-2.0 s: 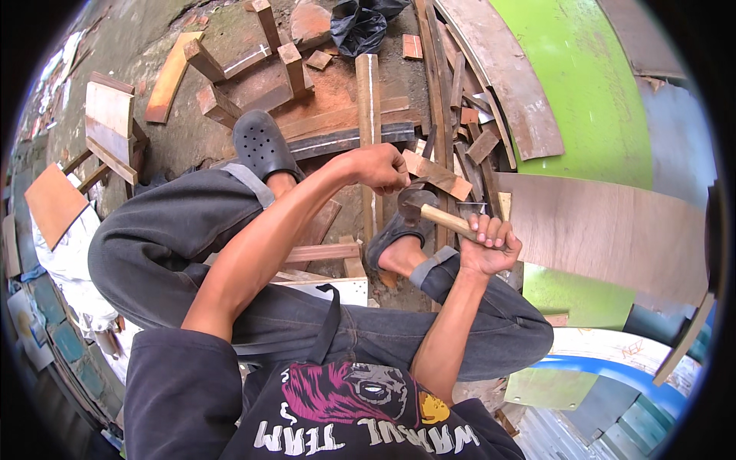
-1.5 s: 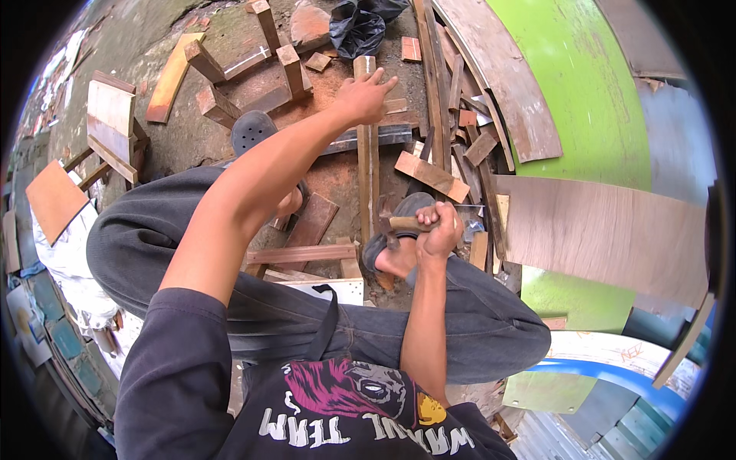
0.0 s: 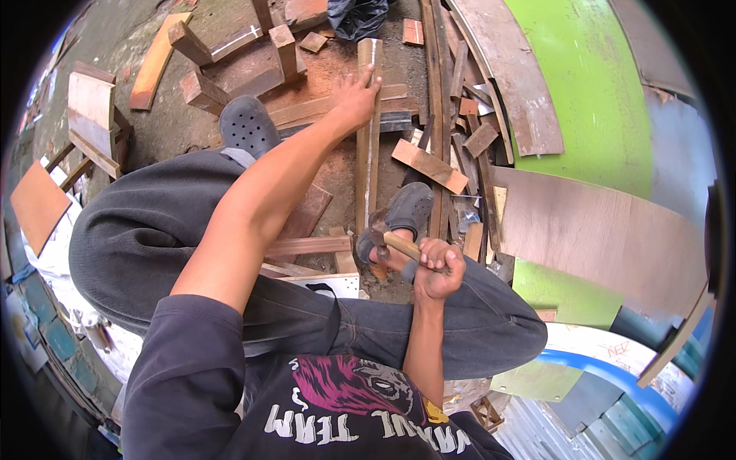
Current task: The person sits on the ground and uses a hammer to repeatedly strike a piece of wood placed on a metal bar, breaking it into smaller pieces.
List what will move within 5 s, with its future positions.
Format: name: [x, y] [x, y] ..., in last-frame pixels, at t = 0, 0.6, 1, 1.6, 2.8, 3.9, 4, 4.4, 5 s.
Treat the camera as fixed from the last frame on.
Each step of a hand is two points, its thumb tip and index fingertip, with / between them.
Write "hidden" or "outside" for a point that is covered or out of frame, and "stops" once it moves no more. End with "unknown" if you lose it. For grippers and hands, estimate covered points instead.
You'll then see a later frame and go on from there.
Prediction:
claw hammer with wooden handle: [403, 246] [424, 242] [427, 251] [430, 254] [392, 199] [486, 257] [479, 255] [474, 244] [460, 237]
long wooden beam with white stripe: [368, 136] [372, 140] [371, 141] [364, 138] [371, 111] [411, 145] [408, 141] [365, 129] [367, 129]
left hand: [365, 106]/[381, 80] [396, 196]/[385, 203] [396, 99]/[367, 74] [378, 141]/[350, 107] [387, 113]/[351, 93] [395, 133]/[403, 138] [389, 132]/[400, 136] [354, 137]/[378, 134] [387, 106]/[353, 76]
right hand: [452, 251]/[440, 267] [480, 255]/[465, 269] [470, 253]/[458, 266] [468, 259]/[457, 271] [413, 174]/[407, 189] [536, 281]/[520, 289] [530, 276]/[513, 286] [518, 265]/[502, 273] [503, 253]/[488, 264]

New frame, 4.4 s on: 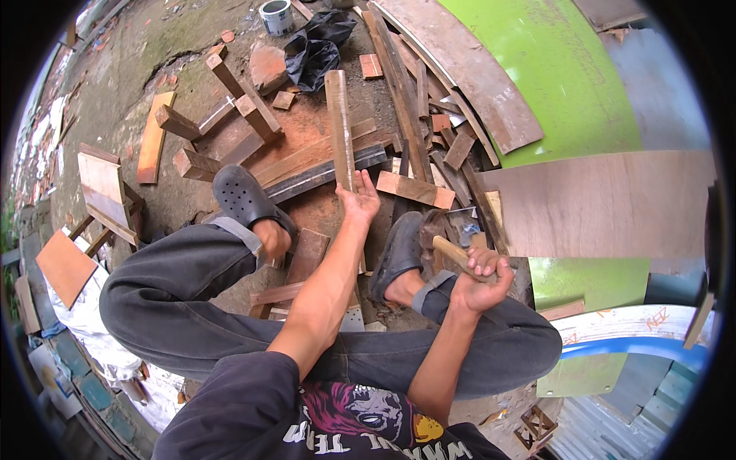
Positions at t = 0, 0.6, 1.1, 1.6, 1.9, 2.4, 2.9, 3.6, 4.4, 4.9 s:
claw hammer with wooden handle: [453, 253] [437, 250] [428, 258] [420, 265] [419, 274] [386, 244] [352, 193] [351, 162] [370, 160] [362, 180]
long wooden beam with white stripe: [345, 170] [345, 169] [357, 177] [352, 195] [357, 217] [350, 207] [346, 200] stops
left hand: [336, 179]/[359, 172] [357, 144]/[321, 124] [365, 147]/[324, 126] [357, 169]/[324, 155] [362, 190]/[322, 170] [330, 146]/[327, 131] [326, 146]/[329, 134] [327, 136]/[331, 134] stops
right hand: [504, 262]/[489, 275] [485, 254]/[473, 269] [474, 265]/[462, 279] [466, 265]/[451, 282] [467, 271]/[453, 287] [417, 210]/[412, 228] [358, 136]/[355, 149] [351, 106]/[348, 120] [377, 98]/[374, 107] [390, 145]/[382, 159]

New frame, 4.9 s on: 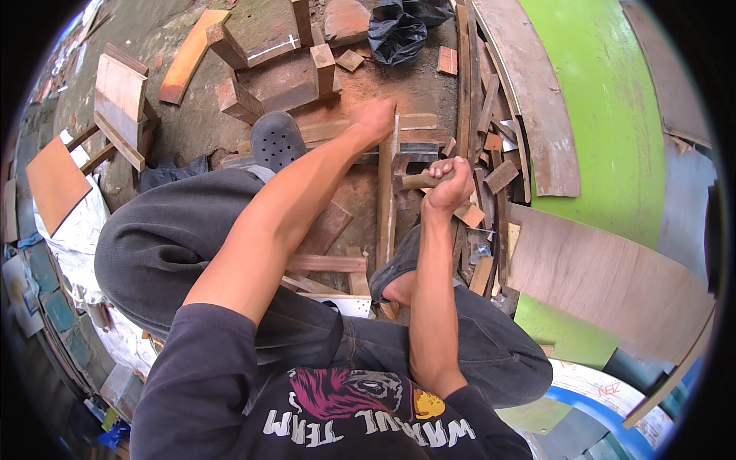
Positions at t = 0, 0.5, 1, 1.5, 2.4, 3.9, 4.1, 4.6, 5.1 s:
claw hammer with wooden handle: [420, 181] [412, 217] [437, 242] [427, 245] [402, 197] [449, 262] [438, 268] [417, 273] [399, 216]
left hand: [387, 115]/[390, 111] [387, 114]/[390, 112] [410, 171]/[392, 182] [411, 178]/[404, 186] [351, 173]/[358, 134] [428, 206]/[415, 217] [418, 215]/[408, 223] [414, 133]/[413, 143] [346, 154]/[347, 122]
right hand: [461, 159]/[447, 168] [449, 229]/[431, 242] [498, 263]/[474, 276] [482, 243]/[461, 261] [423, 143]/[415, 161] [514, 277]/[487, 296] [503, 276]/[478, 297] [469, 255]/[451, 278] [436, 174]/[425, 197]

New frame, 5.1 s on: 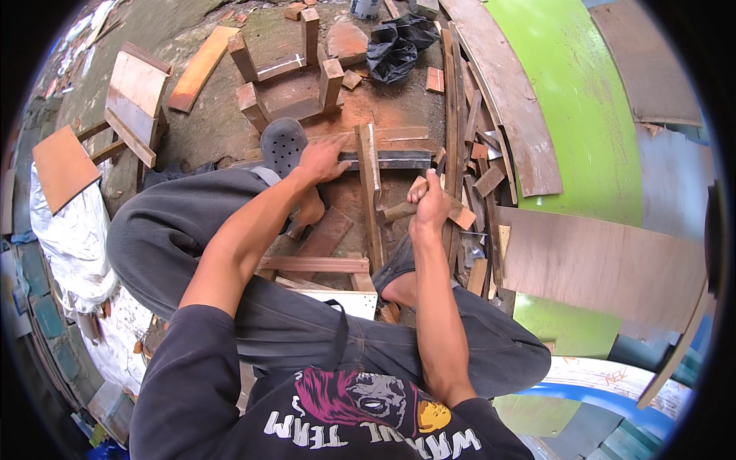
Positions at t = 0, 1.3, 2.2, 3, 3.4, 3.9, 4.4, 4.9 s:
claw hammer with wooden handle: [400, 210] [397, 228] [430, 250] [422, 249] [434, 249] [422, 244] [404, 240] [395, 250]
long wooden beam with white stripe: [371, 198] [370, 199] [367, 180] [371, 214] [394, 215] [443, 212] [421, 190] [400, 170]
left hand: [346, 163]/[347, 134] [362, 168]/[352, 173] [376, 120]/[358, 108] [374, 169]/[355, 146] [401, 178]/[394, 152] [449, 212]/[465, 170] [449, 180]/[423, 130] [431, 145]/[405, 127]
right hand: [431, 171]/[423, 191] [446, 211]/[428, 234] [479, 234]/[458, 255] [463, 234]/[445, 255] [477, 243]/[458, 257] [456, 239]/[436, 246] [430, 225]/[418, 235] [392, 251]/[392, 257]

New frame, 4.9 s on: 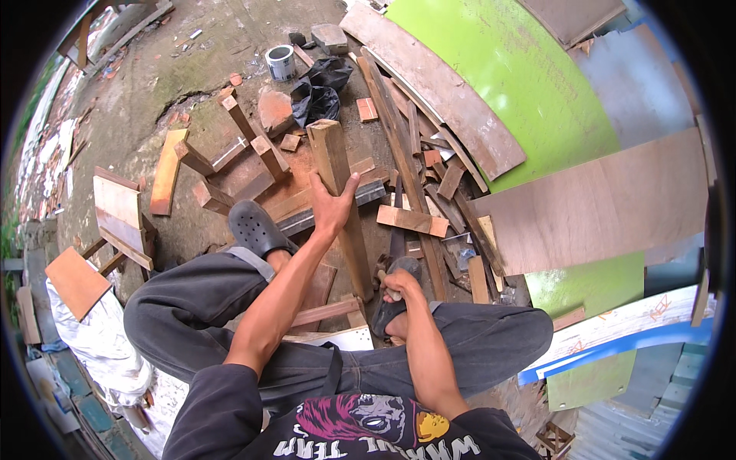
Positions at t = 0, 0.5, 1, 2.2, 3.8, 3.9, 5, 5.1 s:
claw hammer with wooden handle: [384, 279] [376, 274] [367, 275] [382, 283] [370, 202] [372, 200] [397, 190] [384, 200]
long wooden beam with white stripe: [344, 210] [375, 113] [270, 203] [283, 230] stops
left hand: [358, 178]/[334, 171] [451, 82]/[393, 11] [341, 211]/[336, 165] [327, 226]/[321, 208] stops
right hand: [381, 282]/[383, 287] [366, 275]/[369, 278] [356, 272]/[361, 272] [372, 285]/[375, 290] [366, 213]/[374, 215] [366, 212]/[374, 215] [387, 199]/[387, 191] [383, 204]/[384, 198]

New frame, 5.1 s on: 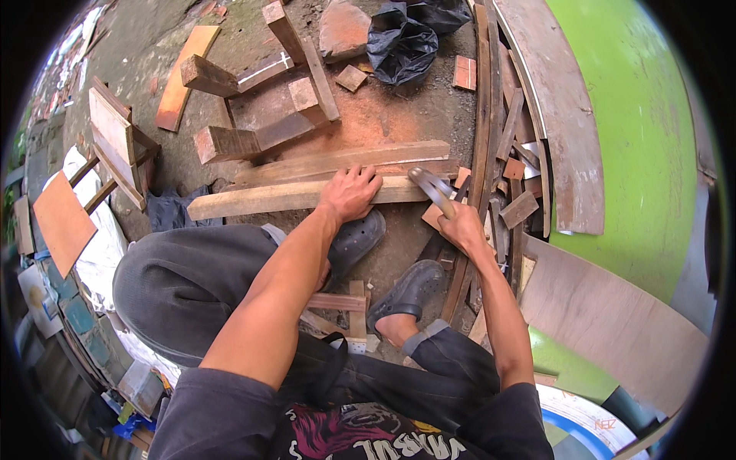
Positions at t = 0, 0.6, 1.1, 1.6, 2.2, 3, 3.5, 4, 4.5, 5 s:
claw hammer with wooden handle: [444, 204] [451, 189] [462, 177] [444, 191] [450, 205] [452, 184] [471, 204] [464, 279] [457, 292] [466, 284]
long wooden beam with white stripe: [306, 194] [307, 195] [307, 195] [306, 197] [307, 196] [307, 197] [306, 194] [307, 194] [301, 191] [260, 226]
left hand: [368, 202]/[373, 181] [369, 206]/[374, 187] [370, 200]/[373, 183] [370, 204]/[372, 185] [372, 203]/[375, 185] [373, 197]/[375, 189] [373, 199]/[375, 188] [352, 175]/[312, 155] [275, 177]/[265, 187] [259, 190]/[254, 174]
right hand: [442, 209]/[446, 201] [447, 201]/[451, 194] [457, 190]/[461, 180] [439, 195]/[443, 183] [448, 207]/[450, 200] [445, 198]/[451, 188] [463, 218]/[469, 213] [441, 292]/[443, 298] [433, 300]/[435, 308] [439, 284]/[437, 293]

